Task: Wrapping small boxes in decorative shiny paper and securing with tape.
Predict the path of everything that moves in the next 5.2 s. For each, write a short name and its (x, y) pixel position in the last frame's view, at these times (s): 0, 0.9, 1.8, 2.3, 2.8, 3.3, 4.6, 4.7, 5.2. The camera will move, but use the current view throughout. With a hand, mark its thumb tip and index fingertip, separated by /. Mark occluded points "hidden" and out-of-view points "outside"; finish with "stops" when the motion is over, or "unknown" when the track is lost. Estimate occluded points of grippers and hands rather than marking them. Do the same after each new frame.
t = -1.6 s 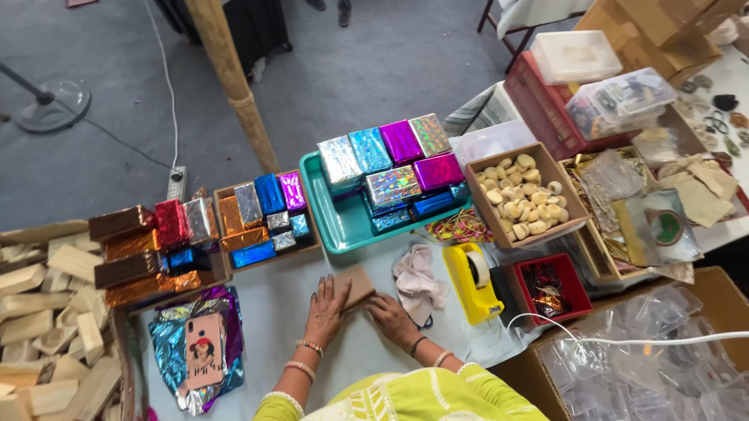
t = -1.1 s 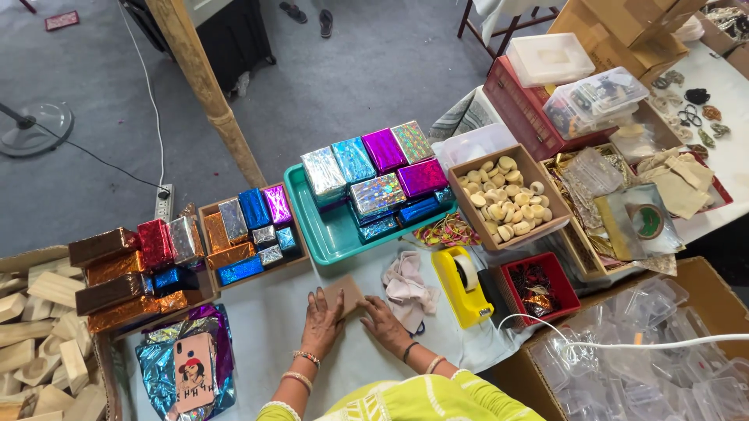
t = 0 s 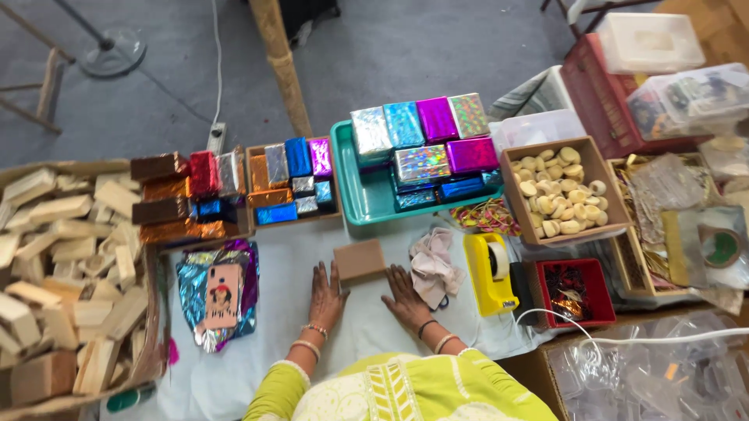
phone in pink cartoon case: (222, 295) (222, 295) (235, 285) (235, 288) (244, 296) (287, 310) (256, 294) (257, 292) (263, 284)
blue and silver foil wrapping sheet: (197, 295) (197, 295) (197, 295) (197, 295) (197, 295) (197, 295) (168, 309) (151, 313) (188, 336)
left hand: (349, 291)/(332, 261) outside (250, 296)/(221, 279) (251, 299)/(220, 277) (244, 293)/(228, 286) (280, 307)/(280, 300) (136, 325)/(137, 322) (117, 333)/(120, 332) (171, 356)/(170, 349)
right hand: (383, 298)/(388, 268) (383, 294)/(385, 266) (395, 305)/(399, 279) (395, 307)/(400, 281) (389, 304)/(390, 285) (287, 307)/(287, 301) (260, 287)/(259, 285) (260, 286)/(260, 283) (269, 275)/(263, 278)

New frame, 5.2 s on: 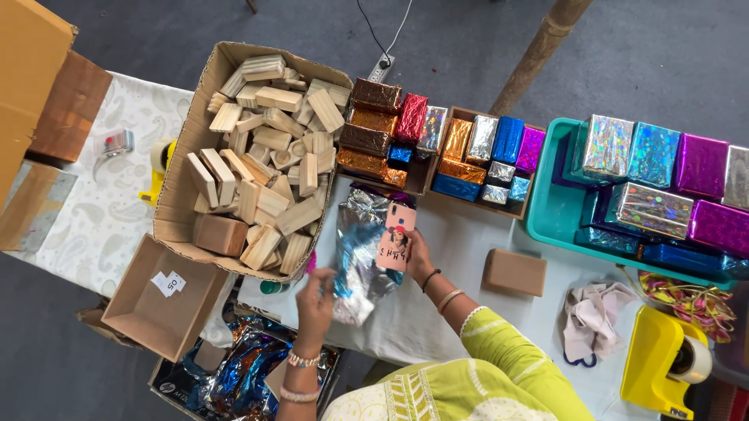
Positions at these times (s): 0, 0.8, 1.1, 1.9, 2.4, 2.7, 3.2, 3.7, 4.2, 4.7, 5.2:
phone in pink cartoon case: (397, 236) (365, 239) stops
blue and silver foil wrapping sheet: (355, 271) (377, 307) (440, 283) (495, 333) (512, 362) (536, 384) (540, 357) (524, 338) (510, 320) (475, 309) (482, 320)
left hand: (328, 278)/(328, 271) (354, 274)/(355, 271) (407, 243)/(411, 239) (470, 261)/(465, 255) (494, 289)/(504, 279) (516, 310)/(524, 299) (490, 294)/(489, 288) (478, 275)/(479, 272) (433, 266)/(434, 262) (414, 251)/(412, 254) (473, 300)/(483, 287)
right hand: (406, 231)/(398, 230) (410, 247)/(387, 241) (448, 297)/(460, 259) (534, 306)/(528, 304) (539, 330)/(569, 311) (519, 331)/(538, 300) (557, 303)/(563, 294) (585, 294)/(576, 294) (591, 283)/(587, 283) (552, 285)/(554, 287) (528, 276)/(530, 273)

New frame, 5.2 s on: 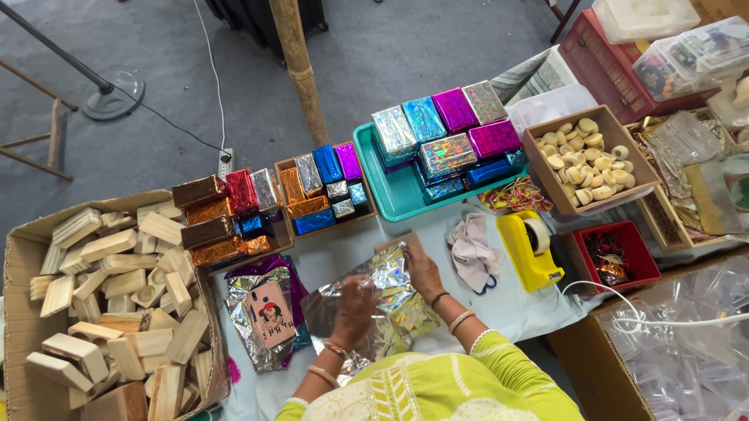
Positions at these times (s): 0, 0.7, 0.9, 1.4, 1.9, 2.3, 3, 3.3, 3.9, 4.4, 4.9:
small brown cardboard box: (399, 248) (399, 248) (402, 251) (407, 248) (424, 233) (380, 264) (382, 269) (383, 268) (388, 267) hidden hidden
blue and silver foil wrapping sheet: (380, 310) (387, 316) (375, 313) (372, 281) (384, 276) (390, 291) (390, 294) (390, 295) (390, 288) stops
left hand: (375, 299)/(374, 284) (366, 276)/(365, 275) (339, 271)/(338, 271) (323, 268)/(325, 264) (345, 267)/(343, 251) (352, 266)/(350, 246) (351, 251)/(333, 241) (349, 242)/(346, 241) (352, 274)/(356, 269) (355, 294)/(360, 286) (388, 292)/(395, 272)
right hand: (405, 253)/(406, 250) (407, 247)/(405, 246) (411, 265)/(412, 232) (412, 271)/(409, 232) (429, 264)/(442, 215) (397, 283)/(382, 243) (397, 286)/(381, 249) (387, 282)/(387, 245) (405, 246)/(405, 241) (417, 272)/(420, 267) (419, 276)/(418, 271)

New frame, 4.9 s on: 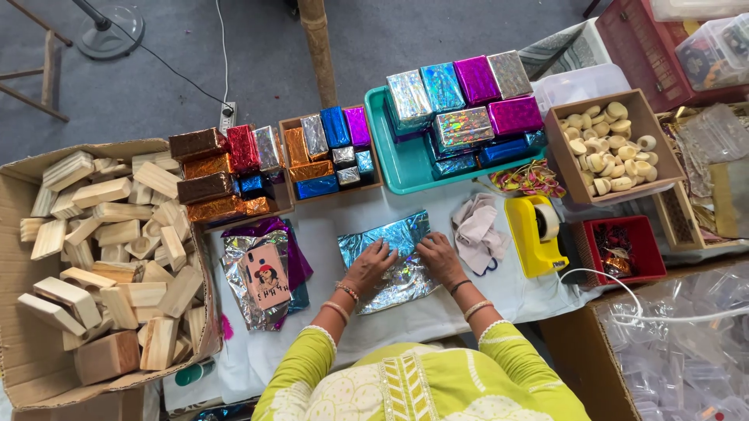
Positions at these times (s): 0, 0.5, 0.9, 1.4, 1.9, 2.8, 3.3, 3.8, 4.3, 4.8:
left hand: (386, 268)/(395, 248) (386, 267)/(394, 248) (390, 271)/(393, 250) (333, 256)/(327, 250) (329, 241)/(321, 233) (379, 256)/(387, 242) (380, 259)/(387, 243) stops
right hand: (419, 255)/(419, 250) (408, 253)/(406, 242) (405, 261)/(392, 244) (406, 259)/(392, 245) (407, 257)/(392, 244) (408, 261)/(412, 243) (415, 246)/(427, 234) (426, 249)/(436, 243) (420, 288)/(410, 279) (417, 288)/(412, 278)

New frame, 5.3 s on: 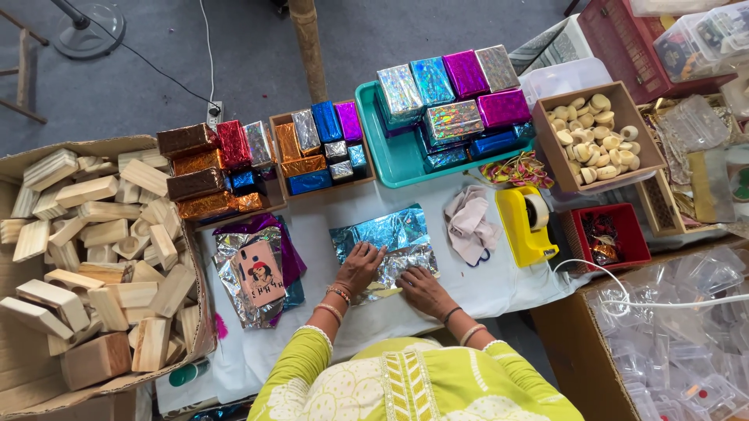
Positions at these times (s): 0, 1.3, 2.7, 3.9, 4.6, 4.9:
blue and silver foil wrapping sheet: (384, 250) (379, 234) stops
left hand: (373, 260)/(385, 245) (384, 274)/(382, 246) (360, 243)/(353, 226) (378, 248)/(384, 237) (380, 247)/(389, 230) (379, 247)/(388, 229)
right hand: (404, 291)/(399, 282) (394, 240)/(393, 236) (388, 230)/(390, 228) (389, 225)/(392, 211) (419, 234)/(422, 232) (423, 225)/(425, 225)

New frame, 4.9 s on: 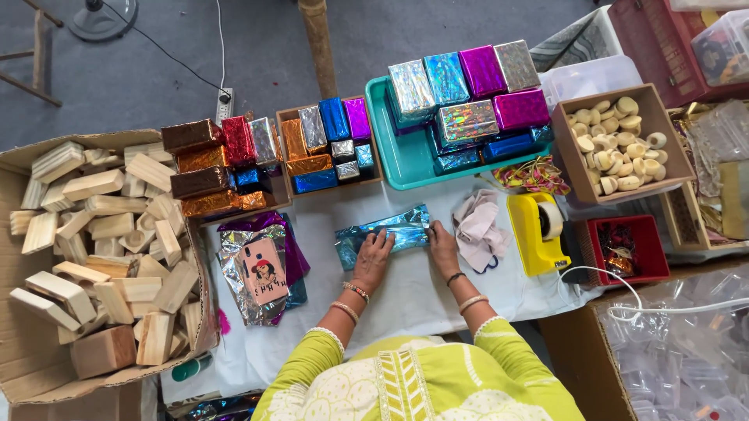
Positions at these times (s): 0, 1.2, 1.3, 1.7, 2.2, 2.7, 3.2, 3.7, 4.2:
white charging cable: (647, 311) (647, 311) (647, 311) (647, 311) (711, 334) (699, 322) (675, 311) (683, 331) (683, 325)
left hand: (382, 250)/(392, 232) (379, 252)/(392, 232) (379, 251)/(392, 231) (377, 249)/(390, 229) (369, 251)/(384, 226) stops
right hand: (428, 229)/(430, 228) (437, 244)/(437, 231) (452, 252)/(452, 240) (508, 285)/(509, 274) (580, 278)/(598, 265) (556, 252)/(561, 242) (543, 249)/(548, 250) (548, 249)/(550, 250) (554, 250)/(559, 248)

